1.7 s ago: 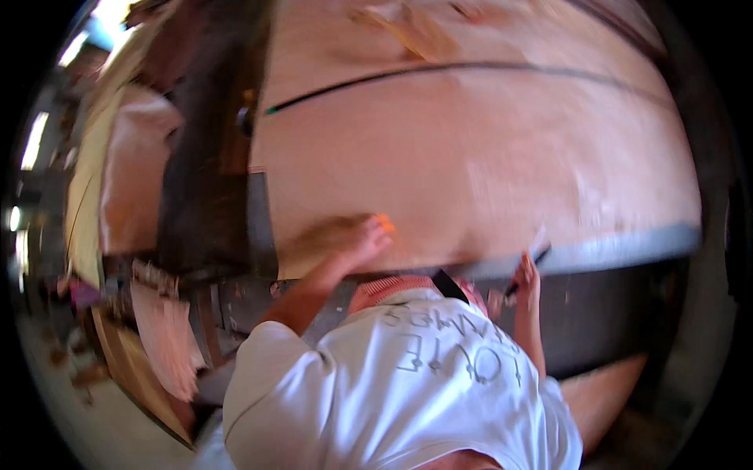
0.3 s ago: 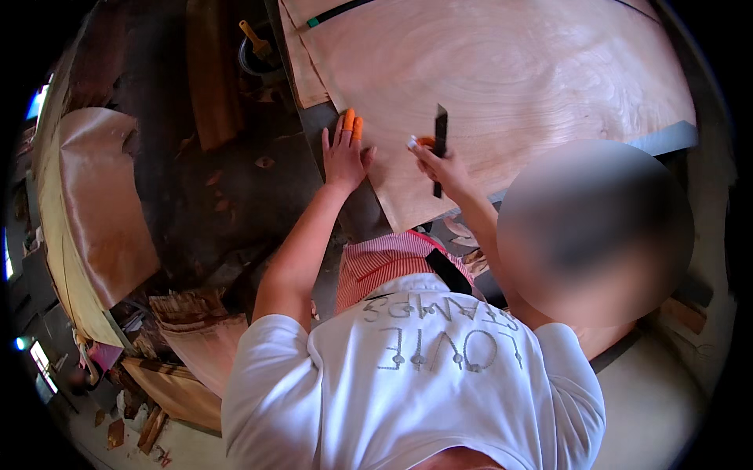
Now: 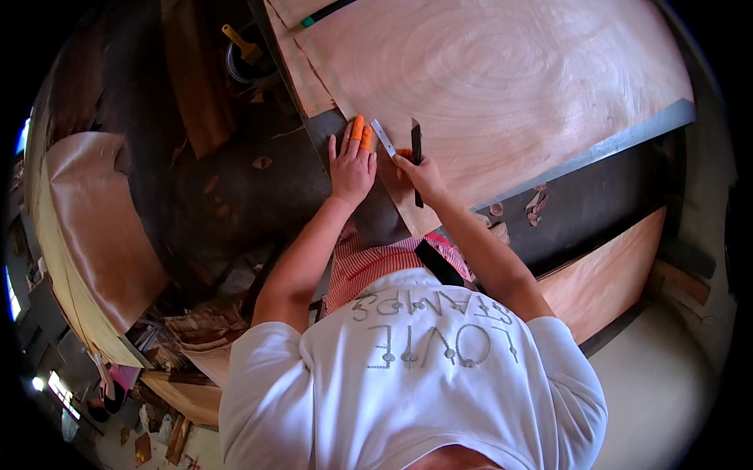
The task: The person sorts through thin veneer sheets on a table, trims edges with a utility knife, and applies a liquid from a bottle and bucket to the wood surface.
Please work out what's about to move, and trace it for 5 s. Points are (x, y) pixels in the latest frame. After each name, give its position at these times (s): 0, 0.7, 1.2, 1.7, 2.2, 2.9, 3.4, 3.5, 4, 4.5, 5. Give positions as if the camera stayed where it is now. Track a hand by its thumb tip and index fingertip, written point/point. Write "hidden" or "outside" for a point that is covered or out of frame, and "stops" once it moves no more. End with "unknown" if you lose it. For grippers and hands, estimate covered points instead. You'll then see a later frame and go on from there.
black utility knife: (416, 159) (461, 163) (450, 242) (391, 250) (325, 167) (304, 53) (336, 36) (342, 44) (316, 39) (299, 46) (299, 142)
large veneer sheet: (482, 82) (482, 82) (482, 82) (482, 82) (482, 82) outside outside outside outside outside outside
small white tape strip: hidden (436, 161) (440, 230) (386, 235) (322, 146) (287, 51) (319, 35) (325, 41) hidden hidden hidden
left hand: (373, 154)/(367, 131) (373, 161)/(383, 139) (300, 104)/(298, 105) (277, 127)/(284, 116) outside outside outside (268, 6)/(272, 4) (286, 66)/(301, 38) (280, 60)/(297, 39) (265, 53)/(277, 36)
right hand: (397, 155)/(394, 160) (443, 173)/(442, 178) (445, 236)/(436, 225) (384, 245)/(380, 250) (318, 160)/(314, 165) (287, 59)/(293, 59) (320, 43)/(328, 48) (322, 49)/(331, 51) (306, 38)/(321, 46) (289, 49)/(301, 49) (287, 141)/(289, 140)

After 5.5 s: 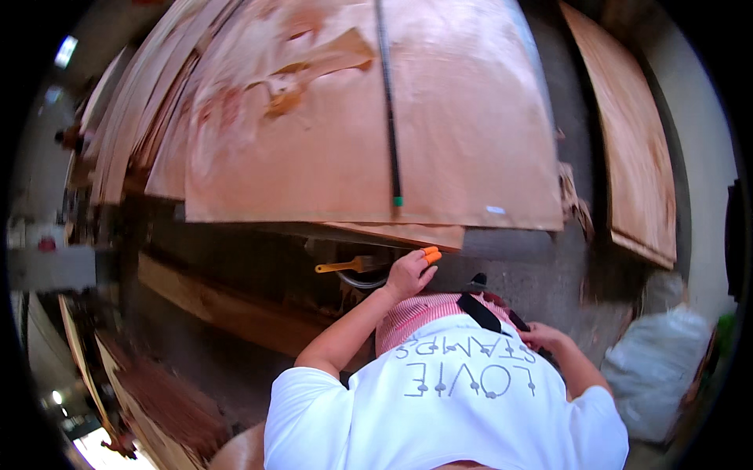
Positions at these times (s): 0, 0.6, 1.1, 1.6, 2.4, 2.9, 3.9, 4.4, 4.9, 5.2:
black utility knife: (521, 325) (580, 329) (603, 302) (636, 247) (615, 143) (579, 66) outside (551, 30) (553, 36) (546, 28)
large veneer sheet: (371, 129) (371, 129) (371, 129) (393, 65) (383, 17) (399, 16) outside (465, 11) (453, 12) (484, 14)
left hand: (436, 270)/(435, 257) (543, 252)/(537, 227) (533, 195)/(525, 181) (539, 167)/(527, 153) (519, 79)/(510, 84) (503, 38)/(503, 53) (508, 59)/(504, 64) (563, 114)/(559, 119) (565, 98)/(562, 102) (568, 65)/(568, 72)
right hand: (516, 336)/(521, 342) (575, 324)/(571, 328) (599, 296)/(595, 297) (631, 236)/(627, 238) (614, 144)/(612, 146) (575, 65)/(573, 67) outside (545, 29)/(549, 32) (549, 35)/(548, 37) (548, 31)/(545, 32)

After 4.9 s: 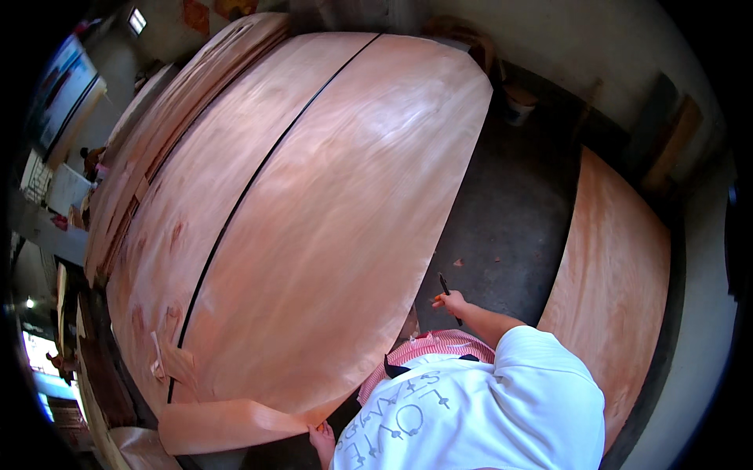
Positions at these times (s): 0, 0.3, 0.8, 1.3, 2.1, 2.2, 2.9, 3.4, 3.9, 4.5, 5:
black utility knife: (448, 296) (435, 286) (331, 250) (341, 244) (276, 257) (263, 256) (258, 253) (219, 220) (289, 220) (312, 220) (305, 300)
large veneer sheet: (306, 229) (294, 271) (261, 297) (250, 303) (218, 279) (218, 279) (218, 279) (218, 279) (225, 295) (218, 312) (238, 273)
long black rod with green tip: (247, 188) (247, 188) (247, 188) (247, 188) (247, 188) (247, 188) (298, 257) (240, 235) (201, 236) stops
torn veneer scrap: (178, 367) (178, 367) (178, 367) (178, 367) (225, 387) (225, 396) (172, 335) (208, 241) stops
left hand: (304, 422)/(314, 418) (324, 402)/(336, 402) (253, 342)/(236, 346) (274, 349)/(250, 354) (239, 379)/(233, 380) (234, 394)/(236, 394) (143, 327)/(146, 327) (218, 304)/(207, 302) (232, 353)/(214, 356) (252, 379)/(236, 383) (332, 431)/(320, 434)
right hand: (440, 294)/(437, 297) (433, 293)/(429, 291) (339, 251)/(326, 241) (346, 243)/(329, 230) (276, 262)/(269, 256) (266, 265)/(262, 260) (252, 258)/(255, 261) (215, 226)/(215, 225) (296, 221)/(282, 211) (312, 227)/(307, 218) (305, 307)/(295, 298)

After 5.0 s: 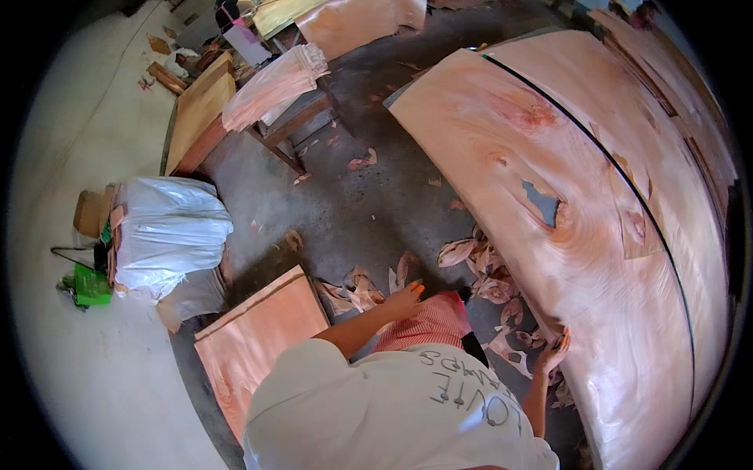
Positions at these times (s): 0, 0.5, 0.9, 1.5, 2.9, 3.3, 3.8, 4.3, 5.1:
black utility knife: (561, 341) (523, 292) (428, 218) (384, 137) (356, 184) (350, 189) (398, 229) (567, 257) (581, 240)
rectangular veneer piece: hidden (267, 84) (267, 84) (267, 84) (273, 81) (281, 123) (360, 144) (494, 171) (518, 188)
left hand: (424, 308)/(420, 286) (389, 259)/(386, 243) (312, 227)/(310, 222) (303, 161)/(304, 162) (274, 96)/(275, 97) (289, 129)/(292, 131) (365, 140)/(369, 139) (503, 149)/(504, 148) (508, 157)/(512, 147)
right hand: (556, 337)/(567, 330) (513, 292)/(518, 287) (426, 218)/(428, 213) (382, 137)/(383, 138) (349, 184)/(352, 183) (348, 183)/(350, 183) (395, 213)/(402, 215) (553, 241)/(552, 249) (573, 237)/(578, 244)

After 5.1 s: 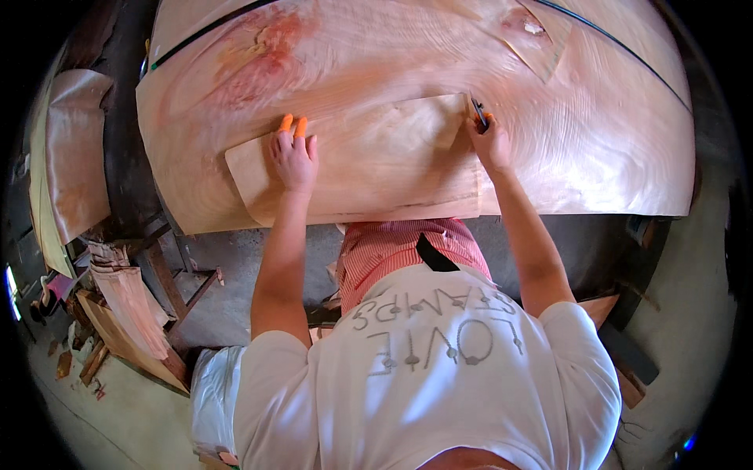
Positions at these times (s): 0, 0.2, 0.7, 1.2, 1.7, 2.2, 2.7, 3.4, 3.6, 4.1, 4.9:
black utility knife: (480, 115) (495, 120) (337, 158) (385, 184) (491, 129) (337, 133) (399, 104) (479, 166) (485, 170) (484, 103) (508, 258)
rectangular veneer piece: (365, 159) (359, 163) (345, 170) (345, 165) (351, 162) (333, 175) (340, 174) (363, 169) (368, 163) (363, 167) (346, 221)
left hand: (315, 138)/(304, 122) (303, 152)/(289, 134) (296, 154)/(285, 135) (313, 154)/(286, 137) (313, 155)/(286, 137) (320, 156)/(289, 136) (329, 151)/(314, 128) (354, 150)/(351, 123) (354, 149)/(351, 122) (355, 154)/(354, 134) (354, 178)/(354, 151)
right hand: (470, 122)/(480, 121) (481, 126)/(495, 122) (354, 178)/(353, 172) (414, 201)/(404, 191) (522, 121)/(508, 121) (370, 116)/(353, 122) (423, 105)/(412, 100) (484, 185)/(485, 182) (488, 180)/(491, 165) (471, 121)/(475, 112) (497, 252)/(499, 242)

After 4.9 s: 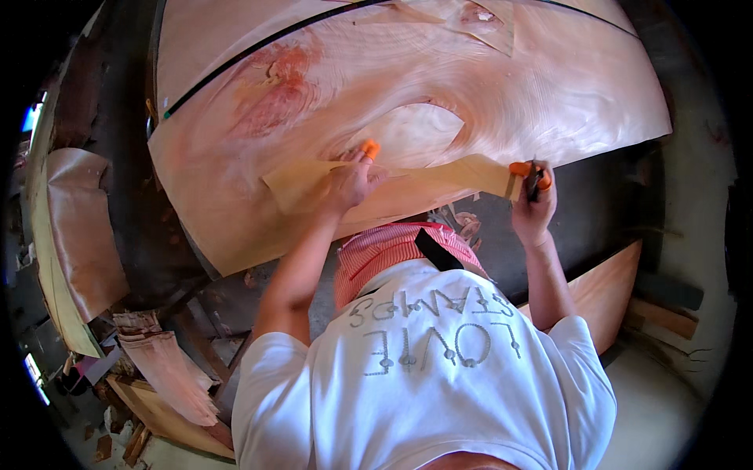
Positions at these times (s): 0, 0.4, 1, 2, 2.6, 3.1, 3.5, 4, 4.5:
black utility knife: (533, 182) (557, 141) (497, 258) (497, 269) (498, 261) (485, 123) (458, 117) (529, 190) (642, 168)
rectangular veneer piece: (394, 190) (368, 156) (257, 67) (312, 19) stops
leaf-shaped veneer patch: (406, 135) (409, 137) (413, 141) (380, 130) (374, 132) (374, 134) (372, 134) (378, 133) (378, 133)
left hand: (380, 175)/(374, 152) (313, 162)/(308, 161) (347, 132)/(343, 121) (431, 161)/(434, 133) (430, 163)/(430, 130) (431, 163)/(432, 132) (434, 156)/(437, 126) (438, 168)/(442, 139) (468, 185)/(465, 168)
right hand: (523, 182)/(521, 170) (530, 150)/(537, 137) (492, 270)/(486, 267) (489, 292)/(490, 286) (497, 286)/(497, 275) (475, 146)/(477, 134) (448, 133)/(457, 126) (517, 192)/(514, 193) (642, 158)/(635, 156)

